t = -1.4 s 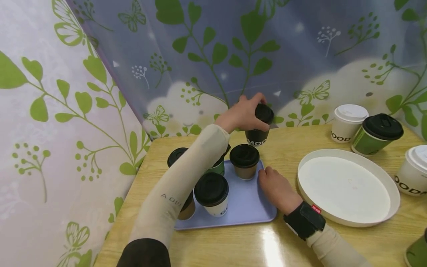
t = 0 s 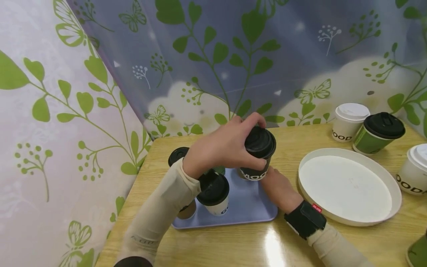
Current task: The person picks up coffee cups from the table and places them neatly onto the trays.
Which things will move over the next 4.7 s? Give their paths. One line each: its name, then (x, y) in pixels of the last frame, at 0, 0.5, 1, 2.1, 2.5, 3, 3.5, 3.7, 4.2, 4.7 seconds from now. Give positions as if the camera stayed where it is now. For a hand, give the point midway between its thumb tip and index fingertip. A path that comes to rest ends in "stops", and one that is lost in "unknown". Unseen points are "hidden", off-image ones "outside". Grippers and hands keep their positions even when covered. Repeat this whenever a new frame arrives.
black lettered coffee cup with black lid: (257, 155) (254, 174) (255, 182) (253, 186) (252, 188) stops
left hand: (262, 144) (259, 166) (259, 172) (256, 180) (256, 182) (255, 183) (255, 184) (256, 184) (255, 184) (252, 180)

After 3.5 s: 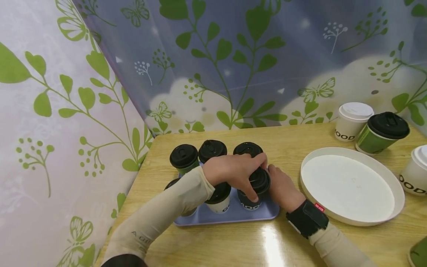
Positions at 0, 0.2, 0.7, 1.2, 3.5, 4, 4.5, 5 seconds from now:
green coffee cup with black lid: (420, 254) (420, 254) (420, 254) (420, 254) hidden hidden hidden (367, 169)
left hand: (258, 183) (258, 183) (257, 183) (255, 179) (301, 180) stops

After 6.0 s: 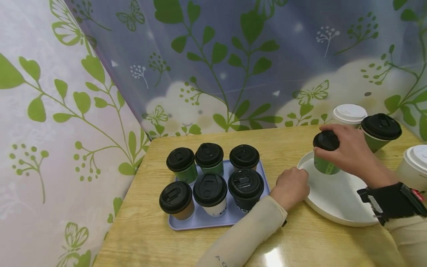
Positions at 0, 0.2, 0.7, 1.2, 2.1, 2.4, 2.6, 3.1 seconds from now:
green coffee cup with black lid: (326, 153) (323, 152) (328, 155) (334, 155) (340, 152) (340, 151) stops
right hand: (313, 139) (310, 138) (314, 140) (321, 139) (327, 137) (328, 136) stops

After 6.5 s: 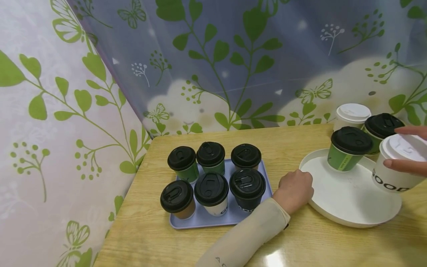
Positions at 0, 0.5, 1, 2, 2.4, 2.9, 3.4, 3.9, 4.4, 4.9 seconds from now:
white lettered coffee cup with white lid: (398, 165) (391, 167) (383, 169) (365, 172) (361, 168) (352, 168) (346, 165) (339, 165) (332, 163) (329, 162)

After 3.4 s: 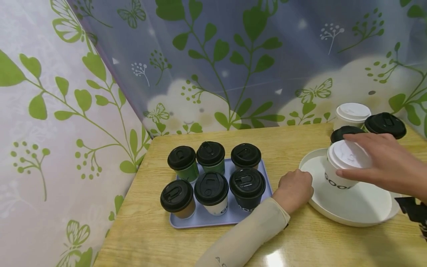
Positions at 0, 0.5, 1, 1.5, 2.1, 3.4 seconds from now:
white lettered coffee cup with white lid: (346, 165) (339, 165) (332, 162) (329, 161) (322, 159) (317, 159)
right hand: (335, 153) (327, 154) (322, 152) (320, 151) (313, 150) (308, 149)

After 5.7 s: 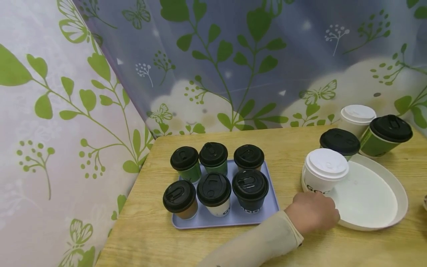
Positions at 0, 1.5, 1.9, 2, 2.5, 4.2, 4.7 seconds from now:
black lettered coffee cup with black lid: hidden hidden hidden hidden (397, 175) (389, 167) (387, 167)

